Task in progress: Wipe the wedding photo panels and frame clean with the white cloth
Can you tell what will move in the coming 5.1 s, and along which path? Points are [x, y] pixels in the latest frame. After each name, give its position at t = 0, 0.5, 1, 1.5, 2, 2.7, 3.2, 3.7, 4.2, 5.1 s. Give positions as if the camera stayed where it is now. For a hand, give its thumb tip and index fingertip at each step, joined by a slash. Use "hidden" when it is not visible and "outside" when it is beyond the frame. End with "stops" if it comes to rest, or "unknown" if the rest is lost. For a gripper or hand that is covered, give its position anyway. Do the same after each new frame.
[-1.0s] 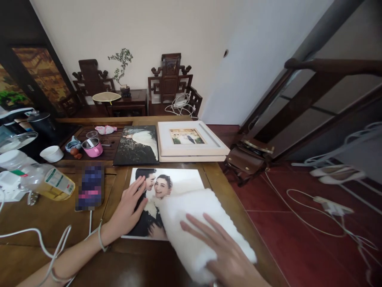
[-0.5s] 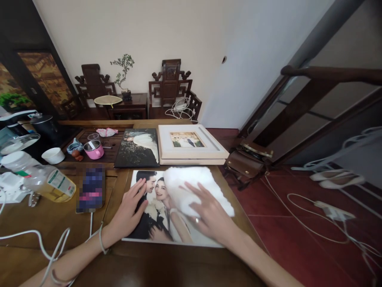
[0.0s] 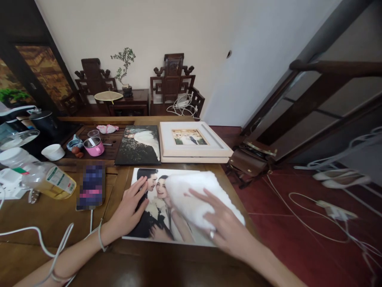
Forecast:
white folded cloth: [200, 202] [198, 205] [199, 192] [198, 234] [177, 208] [186, 190] [199, 221] [181, 214] [186, 186] [215, 217]
right hand: [204, 224]/[205, 231] [198, 233]/[191, 236] [199, 207]/[194, 211] [204, 278]/[197, 279] [167, 234]/[160, 224] [173, 207]/[166, 198] [203, 256]/[193, 249] [175, 241]/[169, 234] [172, 203]/[167, 192] [201, 239]/[192, 226]

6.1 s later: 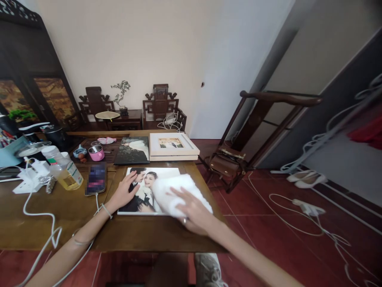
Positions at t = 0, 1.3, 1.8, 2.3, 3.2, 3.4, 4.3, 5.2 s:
white folded cloth: [180, 196] [176, 202] [175, 178] [177, 189] [173, 178] [177, 176] [177, 181] [178, 213]
right hand: [179, 216]/[174, 215] [176, 221]/[169, 220] [169, 189]/[164, 186] [174, 205]/[170, 205] [166, 186]/[164, 185] [169, 185]/[167, 183] [168, 193]/[165, 190] [180, 242]/[176, 242]

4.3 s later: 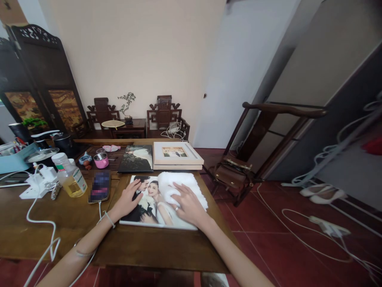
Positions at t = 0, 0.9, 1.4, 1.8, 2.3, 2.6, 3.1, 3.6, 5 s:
white folded cloth: [181, 191] [183, 225] [180, 185] [186, 219] [182, 201] [185, 214] [177, 208] [173, 183] [182, 186]
right hand: [172, 203]/[169, 200] [185, 258]/[180, 257] [172, 194]/[171, 192] [188, 248]/[185, 249] [174, 216]/[171, 215] [185, 239]/[182, 241] [166, 229]/[163, 223] [163, 192]/[161, 188] [169, 193]/[169, 190]

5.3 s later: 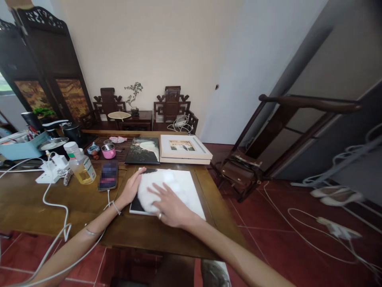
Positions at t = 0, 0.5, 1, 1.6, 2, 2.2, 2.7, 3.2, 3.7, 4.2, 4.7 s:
white folded cloth: [166, 191] [196, 195] [161, 171] [186, 215] [190, 174] [192, 188] [191, 185] [191, 213] [188, 176] [191, 204] [190, 198]
left hand: [142, 175]/[146, 169] [150, 186]/[154, 177] [150, 186]/[155, 179] [151, 186]/[152, 175] [150, 186]/[151, 174] [150, 186]/[151, 175] [150, 187]/[152, 177] [150, 187]/[152, 176] [148, 186]/[151, 177] stops
right hand: [155, 213]/[151, 207] [187, 203]/[184, 204] [156, 171]/[155, 176] [184, 240]/[182, 244] [182, 177]/[180, 176] [183, 196]/[182, 196] [185, 191]/[183, 192] [188, 241]/[187, 243] [178, 185]/[176, 183] [188, 224]/[186, 225] [183, 216]/[180, 215]

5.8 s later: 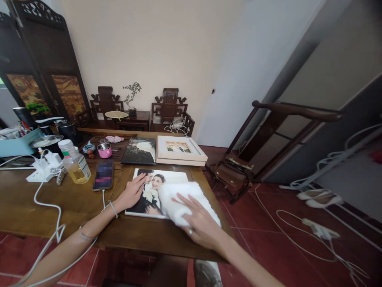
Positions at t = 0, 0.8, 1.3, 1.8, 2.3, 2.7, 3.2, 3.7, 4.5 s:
white folded cloth: [187, 205] [185, 210] [180, 186] [180, 190] [182, 207] [180, 182] [175, 203] [179, 191] [186, 204]
right hand: [182, 225]/[180, 226] [181, 233]/[180, 234] [170, 195]/[171, 194] [172, 202]/[171, 199] [176, 228]/[175, 228] [171, 190]/[170, 188] [170, 223]/[167, 221] [170, 204]/[168, 203] [180, 226]/[179, 226]

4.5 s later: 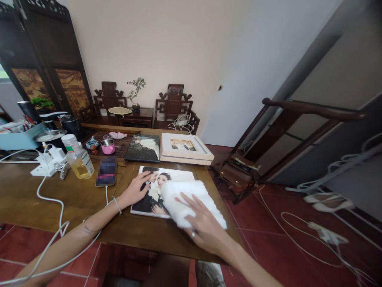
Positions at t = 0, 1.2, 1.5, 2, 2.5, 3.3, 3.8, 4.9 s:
white folded cloth: [191, 204] [184, 179] [189, 198] [178, 179] [177, 209] [184, 175] [188, 217] [189, 176]
right hand: [184, 226]/[184, 227] [174, 188]/[173, 185] [178, 214]/[177, 212] [164, 186]/[163, 182] [173, 231]/[171, 229] [179, 172]/[179, 179] [185, 244]/[185, 248] [192, 190]/[180, 186]

